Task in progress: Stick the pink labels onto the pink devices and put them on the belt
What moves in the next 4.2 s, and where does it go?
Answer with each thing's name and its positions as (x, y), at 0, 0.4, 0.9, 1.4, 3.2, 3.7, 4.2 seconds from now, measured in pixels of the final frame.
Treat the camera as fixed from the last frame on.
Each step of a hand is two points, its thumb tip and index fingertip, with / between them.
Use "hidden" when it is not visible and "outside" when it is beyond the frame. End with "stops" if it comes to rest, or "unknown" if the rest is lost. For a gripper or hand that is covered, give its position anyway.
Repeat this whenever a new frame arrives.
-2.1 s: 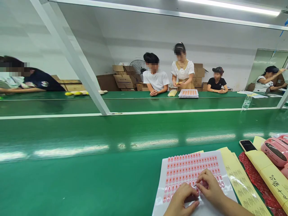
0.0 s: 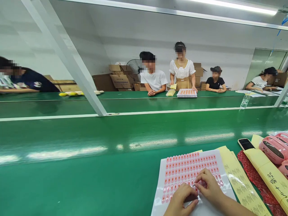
right hand: (197, 186)/(194, 186) (197, 187)/(194, 186) (197, 186)/(194, 186) (197, 187)/(193, 186) (191, 184)/(189, 179) (191, 184)/(189, 180) (196, 186)/(193, 186)

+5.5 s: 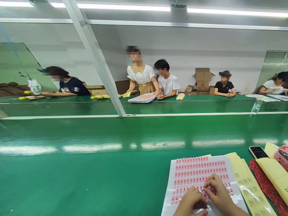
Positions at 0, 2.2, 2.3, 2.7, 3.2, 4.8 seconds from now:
right hand: (205, 190)/(202, 191) outside outside outside/(286, 140) outside/(285, 142) (262, 161)/(261, 143)

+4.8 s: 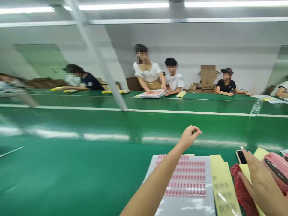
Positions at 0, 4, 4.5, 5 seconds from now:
white sheet of pink labels: (180, 192) hidden (177, 208) (178, 188)

